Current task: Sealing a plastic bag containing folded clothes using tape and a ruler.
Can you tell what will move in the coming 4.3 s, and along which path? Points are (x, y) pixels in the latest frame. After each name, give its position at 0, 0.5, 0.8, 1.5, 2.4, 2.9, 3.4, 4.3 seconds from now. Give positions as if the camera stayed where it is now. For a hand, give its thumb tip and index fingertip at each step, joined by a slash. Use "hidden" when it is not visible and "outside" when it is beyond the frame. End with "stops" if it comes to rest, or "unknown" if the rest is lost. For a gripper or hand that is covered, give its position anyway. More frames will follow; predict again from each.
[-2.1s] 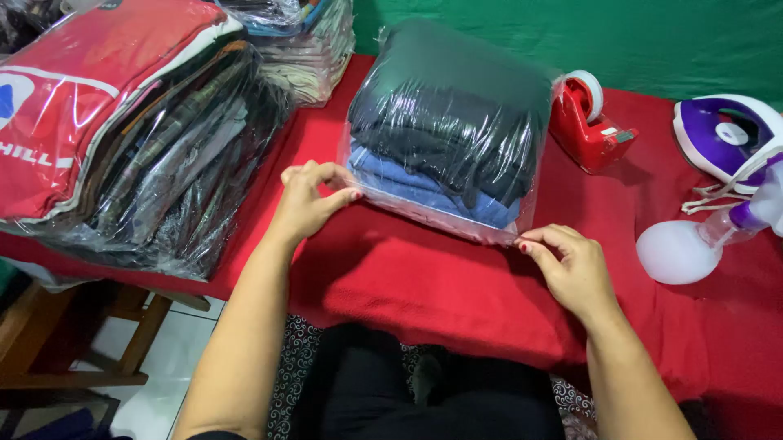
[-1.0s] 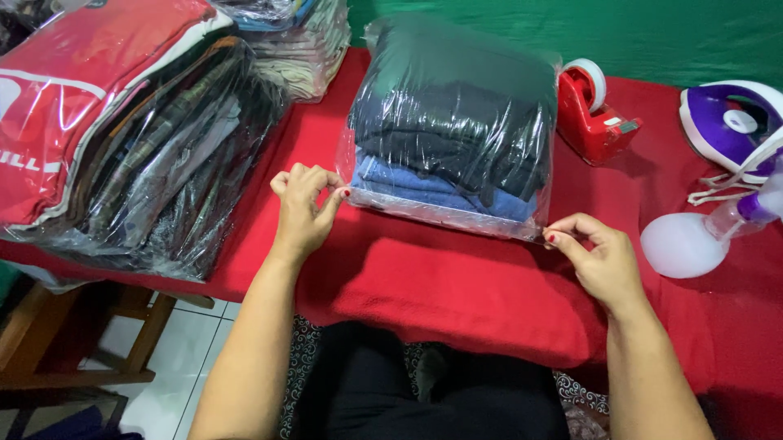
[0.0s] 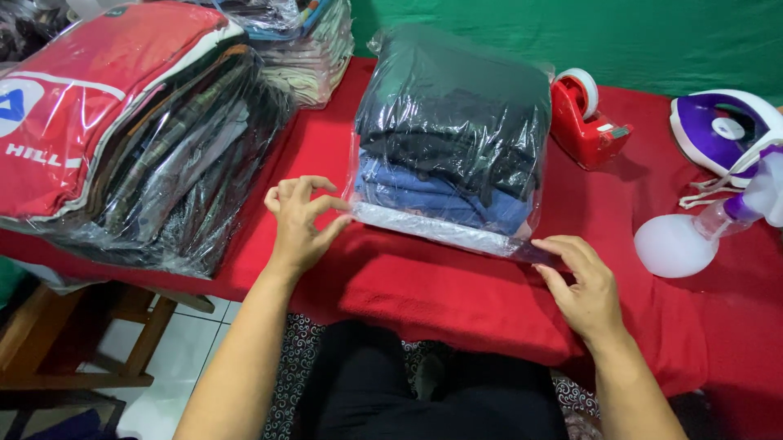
clear plastic ruler: (456, 235) (461, 238) (454, 242) (461, 253) (426, 292) (423, 307) (419, 317) (423, 310)
left hand: (352, 220)/(344, 208) (347, 220)/(343, 214) (355, 212)/(350, 210) (374, 239)/(374, 218) (369, 285)/(381, 270) (374, 301)/(387, 277) (371, 326)/(379, 307) (375, 291)/(384, 285)
right hand: (539, 266)/(541, 243) (546, 267)/(550, 248) (537, 271)/(534, 259) (535, 283)/(533, 258) (507, 313)/(511, 304) (499, 336)/(503, 305) (504, 341)/(503, 328) (481, 350)/(474, 312)

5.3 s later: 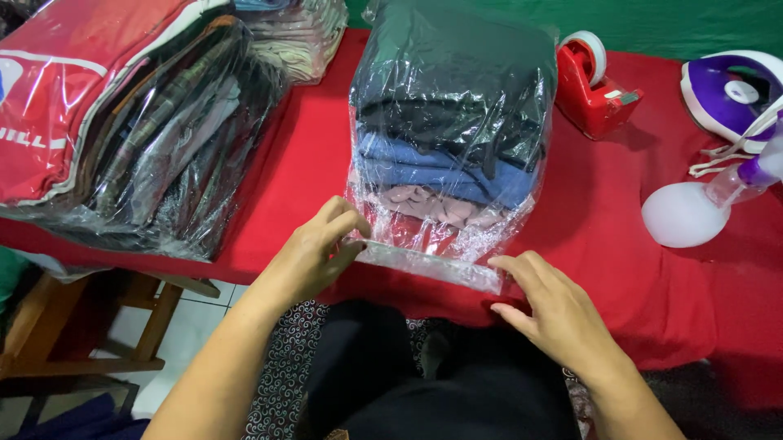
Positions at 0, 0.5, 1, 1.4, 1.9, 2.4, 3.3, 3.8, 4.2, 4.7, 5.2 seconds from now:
clear plastic bag of folded dark, blue and pink clothes: (450, 127) (453, 124) (450, 117) (451, 112) (451, 112) (449, 113) stops
clear plastic ruler: (436, 268) (435, 250) (436, 232) (434, 225) (438, 214) (437, 215) (436, 211) (433, 207) (433, 198) (424, 195) (425, 199)
left hand: (364, 248)/(365, 235) (347, 247)/(363, 220) (343, 218)/(353, 210) (340, 212)/(347, 195) (343, 197)/(342, 190) (348, 206)/(346, 197) (327, 207)/(344, 187) (333, 198)/(339, 188) (335, 174)/(339, 171) (335, 176)/(328, 172) (341, 173)/(333, 170)
right hand: (496, 306)/(494, 259) (512, 279)/(505, 250) (518, 263)/(523, 237) (525, 254)/(523, 238) (529, 245)/(527, 220) (543, 240)/(542, 223) (534, 238)/(534, 217) (535, 237)/(531, 221) (534, 223)/(527, 216) (517, 232)/(511, 223) (520, 236)/(514, 225)

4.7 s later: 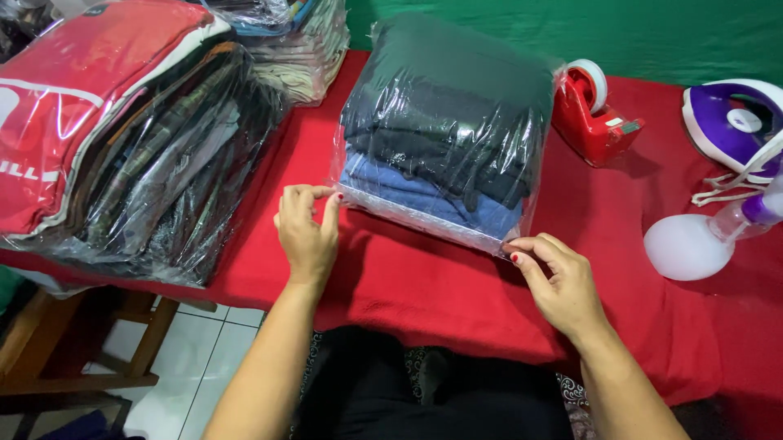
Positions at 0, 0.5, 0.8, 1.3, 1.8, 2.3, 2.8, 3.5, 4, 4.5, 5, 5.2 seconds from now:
clear plastic ruler: (426, 220) (427, 223) (450, 232) (482, 230) (501, 217) stops
left hand: (337, 197)/(330, 194) (343, 194)/(335, 192) (341, 195)/(333, 193) (396, 211)/(400, 179) (458, 221)/(474, 174) (458, 219)/(472, 174) (458, 217)/(470, 170) (456, 218)/(471, 169) stops
right hand: (517, 256)/(511, 246) (520, 259)/(514, 248) (550, 265)/(547, 255) (590, 248)/(585, 240) (639, 208)/(613, 178) (606, 123)/(605, 129) (627, 125)/(625, 130) (612, 160)/(613, 155) (544, 217)/(549, 209) (484, 215)/(497, 209) (491, 208)/(523, 178) (520, 173)/(559, 161)

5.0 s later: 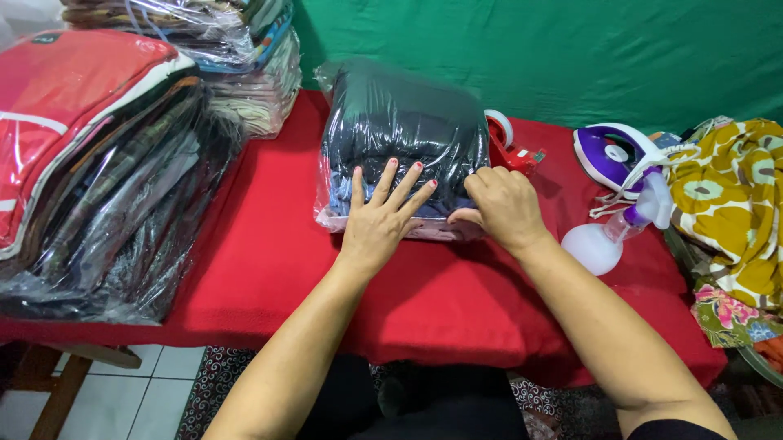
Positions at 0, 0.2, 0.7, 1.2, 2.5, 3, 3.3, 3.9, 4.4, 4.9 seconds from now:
left hand: (417, 224)/(434, 180) (420, 225)/(435, 182) (421, 225)/(437, 182) (417, 224)/(434, 183) (419, 224)/(437, 180) (419, 218)/(434, 175) (410, 208)/(431, 173) (388, 227)/(380, 164) (379, 223)/(341, 167) (379, 224)/(343, 170)
right hand: (450, 219)/(476, 193) (471, 190)/(500, 180) (529, 140)/(534, 160) (527, 149)/(529, 166) (530, 178)/(527, 183) (443, 229)/(451, 221) (431, 221)/(432, 216) (428, 222)/(436, 183) (482, 157)/(496, 143) (516, 161)/(515, 169)

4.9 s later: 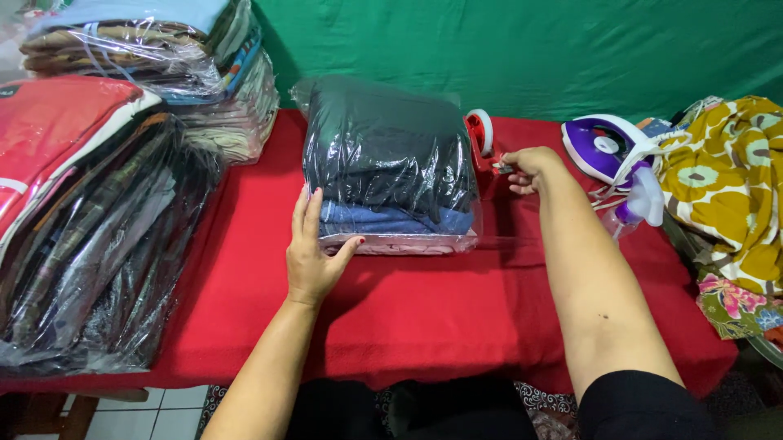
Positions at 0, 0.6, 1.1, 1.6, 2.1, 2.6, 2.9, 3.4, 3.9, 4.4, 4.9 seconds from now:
left hand: (361, 238)/(317, 188) (356, 236)/(314, 187) (357, 232)/(314, 183) (355, 232)/(307, 184) (353, 236)/(303, 190) (354, 233)/(306, 186) (356, 234)/(310, 187) (359, 234)/(316, 184) (355, 234)/(312, 185) (356, 239)/(297, 188) (332, 233)/(299, 226)
right hand: (502, 157)/(501, 165) (513, 174)/(509, 173) (509, 178)/(506, 178) (413, 243)/(416, 235) (385, 224)/(388, 222) (382, 223)/(392, 192) (460, 113)/(484, 118) (502, 145)/(503, 156) (522, 158)/(518, 161) (513, 168)/(512, 169) (486, 161)/(489, 158)

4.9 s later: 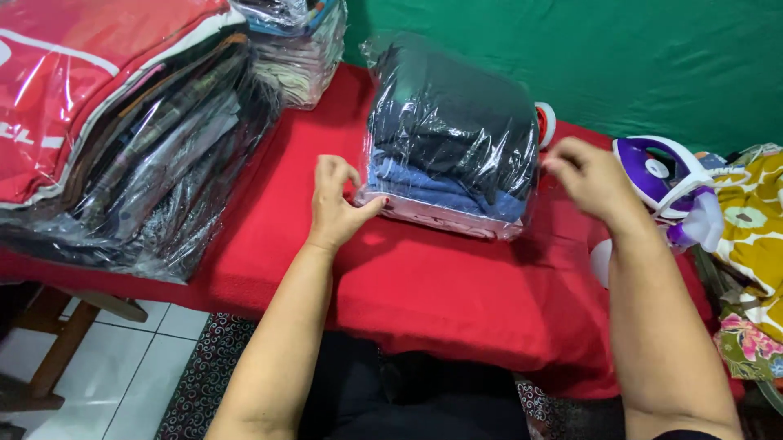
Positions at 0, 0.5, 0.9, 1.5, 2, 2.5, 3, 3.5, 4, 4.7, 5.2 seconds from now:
clear plastic ruler: (491, 221) (491, 221) (491, 221) (491, 221) (490, 225) (518, 239) (578, 272) (591, 288) stops
left hand: (381, 197)/(353, 183) (373, 201)/(350, 203) (369, 199)/(348, 202) (378, 194)/(360, 167) (416, 201)/(443, 181) (414, 200)/(443, 181) (412, 201)/(439, 181) (359, 196)/(349, 181) (363, 201)/(358, 197) (364, 199)/(359, 194) (359, 200)/(352, 194)
right hand: (548, 163)/(551, 161) (406, 203)/(405, 203) (401, 189)/(414, 175) (525, 180)/(548, 185) (529, 244)/(536, 240) (569, 263)/(577, 263) (583, 276)/(583, 275) (536, 246)/(533, 240) (495, 238)/(497, 231) (494, 237)/(496, 234) (503, 239)/(505, 234)

